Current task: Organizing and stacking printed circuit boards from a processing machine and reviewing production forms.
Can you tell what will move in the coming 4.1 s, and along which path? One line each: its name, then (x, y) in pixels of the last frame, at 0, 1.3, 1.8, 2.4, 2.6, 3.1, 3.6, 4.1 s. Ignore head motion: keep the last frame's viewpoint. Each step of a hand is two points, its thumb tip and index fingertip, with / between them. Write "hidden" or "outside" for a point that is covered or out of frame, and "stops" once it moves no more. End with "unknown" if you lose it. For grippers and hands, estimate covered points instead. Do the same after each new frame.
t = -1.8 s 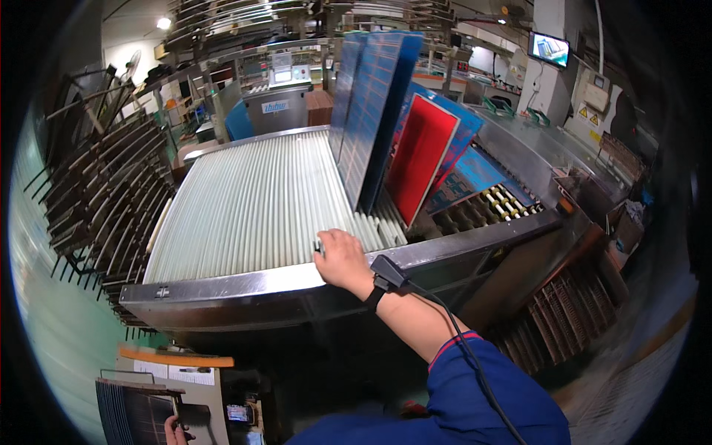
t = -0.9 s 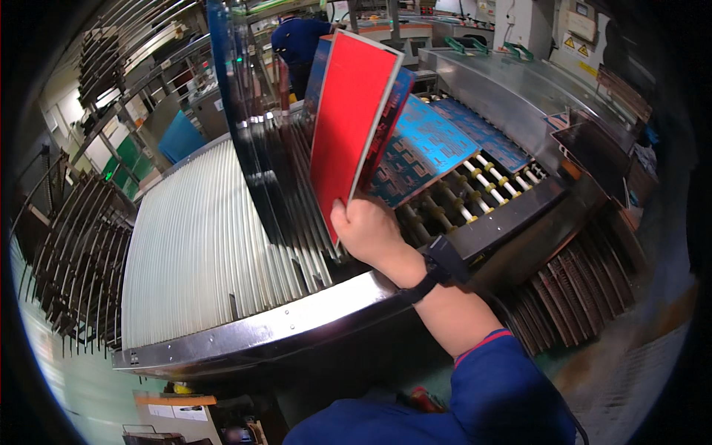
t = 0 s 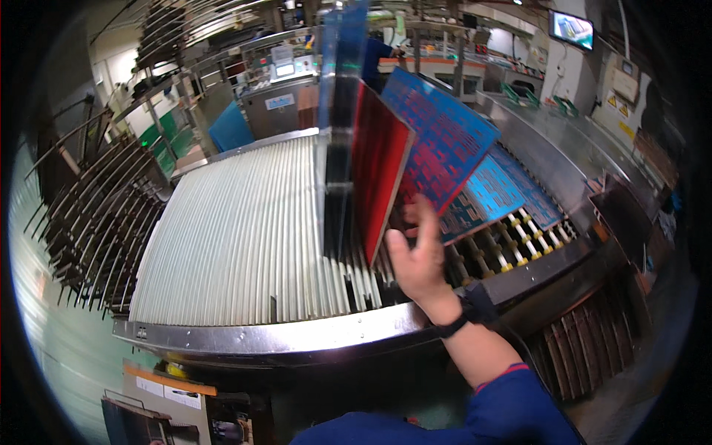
blue circuit board with copper traces: (339, 139) (140, 239) (100, 381) (115, 443) outside outside hidden outside
left hand: (162, 444)/(159, 441) (132, 389)/(137, 375) unknown
right hand: (392, 236)/(419, 199) (70, 153)/(83, 182) (81, 295)/(80, 276) (105, 379)/(108, 374) (115, 385)/(119, 380) (111, 380)/(113, 375) (96, 377)/(92, 370) (111, 386)/(108, 380)

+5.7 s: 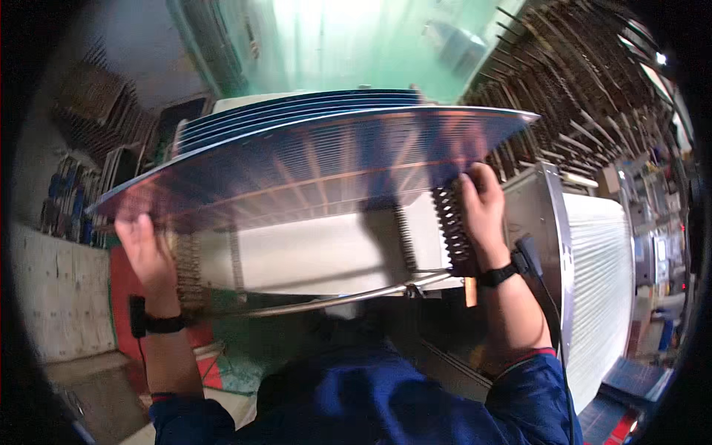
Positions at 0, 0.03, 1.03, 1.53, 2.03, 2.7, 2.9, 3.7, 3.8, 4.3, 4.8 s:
blue circuit board with copper traces: (317, 167) (317, 162) (319, 134) (324, 111) (324, 110) (297, 99) (291, 97) (329, 194) (323, 192) stops
slotted metal board rack: (323, 234) (323, 234) (323, 234) (323, 234) (323, 234) (323, 234) (323, 234) (323, 234) (323, 234) (327, 203) (360, 208)
left hand: (142, 215)/(140, 193) (139, 216)/(137, 192) (108, 119)/(117, 65) (294, 73)/(286, 27) (278, 70)/(269, 36) unknown
right hand: (466, 176)/(468, 167) (462, 176)/(462, 166) (428, 317)/(430, 308) (387, 302)/(383, 291) (392, 304)/(394, 297) (397, 299)/(403, 289) (410, 297)/(414, 291) (399, 329)/(397, 319) (400, 317)/(400, 307) (398, 300)/(400, 298) (396, 310)/(396, 302)

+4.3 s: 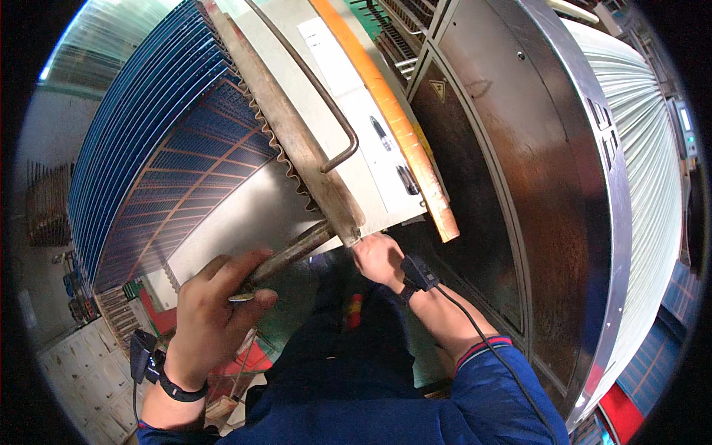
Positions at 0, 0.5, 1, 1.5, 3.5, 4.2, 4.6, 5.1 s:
slotted metal board rack: (206, 184) (202, 184) (196, 189) (202, 187) (188, 254) stops
left hand: (269, 297)/(259, 256) (274, 302)/(255, 275) (253, 295)/(250, 275) (247, 301)/(255, 291) (189, 409)/(197, 368) unknown
right hand: (356, 248)/(358, 244) (361, 260)/(358, 250) (368, 258)/(364, 247) (356, 230)/(351, 216) unknown

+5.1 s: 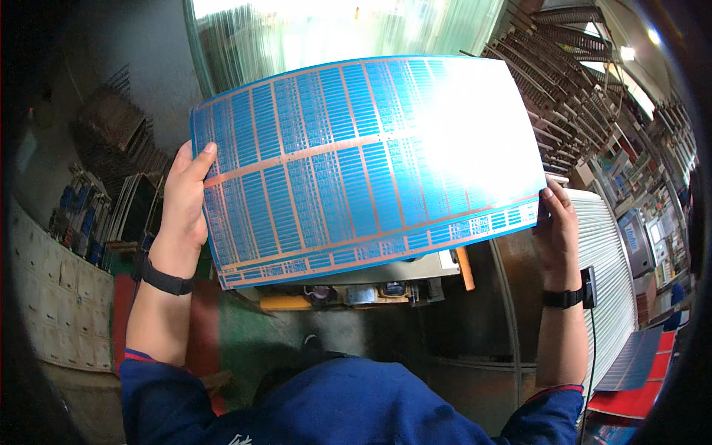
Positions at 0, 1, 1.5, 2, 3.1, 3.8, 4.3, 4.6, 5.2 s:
blue circuit board with copper traces: (373, 167) (320, 132) (324, 146) (315, 143) (477, 135) (353, 130) (334, 154) (323, 165) (323, 189)
left hand: (211, 144)/(221, 136) (172, 165)/(166, 153) (175, 168)/(160, 166) (174, 161)/(166, 158) (183, 132)/(167, 100) (204, 188)/(192, 161) (206, 190)/(204, 177) (207, 193)/(204, 177) (213, 202)/(209, 190)
right hand: (548, 190)/(541, 174) (468, 160)/(470, 159) (442, 163)/(446, 161) (437, 167)/(440, 161) (625, 119)/(600, 83) (603, 136)/(612, 117) (487, 133)/(480, 124) (461, 127)/(448, 127) (465, 153)/(457, 149)

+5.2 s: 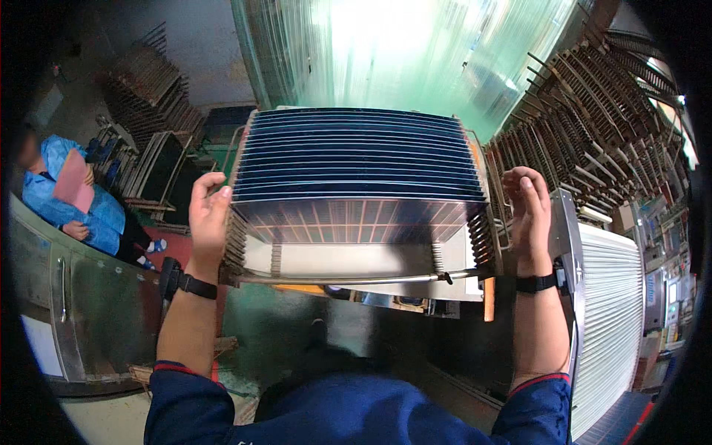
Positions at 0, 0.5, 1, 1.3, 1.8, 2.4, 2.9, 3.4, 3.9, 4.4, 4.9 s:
blue circuit board with copper traces: (617, 421) (617, 421) (617, 424) (618, 431) (652, 271) (379, 53) (346, 105) (368, 104) (367, 114) (347, 120) (344, 110)
left hand: (225, 190)/(223, 174) (343, 277)/(349, 256) (333, 224)/(335, 210) (321, 218)/(321, 201) (352, 153)/(353, 114) (231, 92)/(223, 72) (245, 119)/(243, 103) (236, 118)/(234, 106) (238, 122)/(237, 107) (247, 123)/(249, 106) (233, 117)/(218, 91)
right hand: (525, 179)/(517, 170) (602, 351)/(618, 351) (599, 441)/outside unknown

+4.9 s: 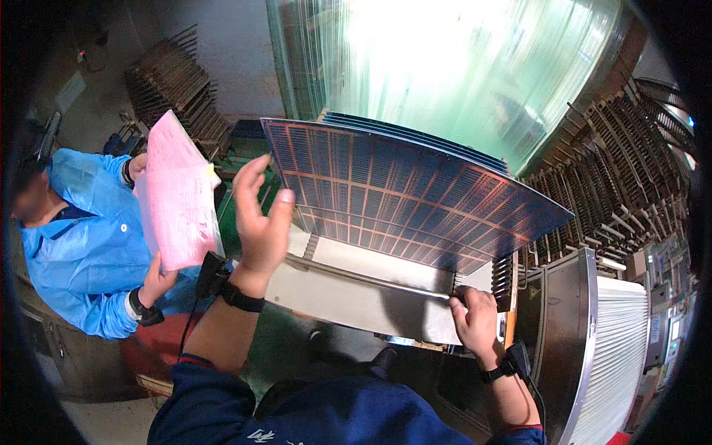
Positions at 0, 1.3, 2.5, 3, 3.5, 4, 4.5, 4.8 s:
blue circuit board with copper traces: (406, 198) (400, 240) (362, 188) stops
slotted metal board rack: (389, 245) (391, 236) (395, 179) (391, 178) (335, 172) stops
pink production forms: (180, 217) (180, 217) (180, 217) (149, 224) (159, 241) (153, 231) (166, 231) (170, 227)
left hand: (281, 192)/(261, 159) (380, 249)/(394, 210) (202, 252)/(193, 227) (158, 250)/(143, 219) (186, 277)/(168, 245) (179, 283)/(175, 274) (188, 298)/(185, 290) (192, 303)/(189, 297)
right hand: (449, 304)/(462, 295) (448, 306)/(454, 296) (471, 228)/(476, 237) (475, 228)/(484, 240) (335, 219)/(336, 217) (209, 215)/(216, 204) (230, 206)/(247, 178) (229, 194)/(249, 174)

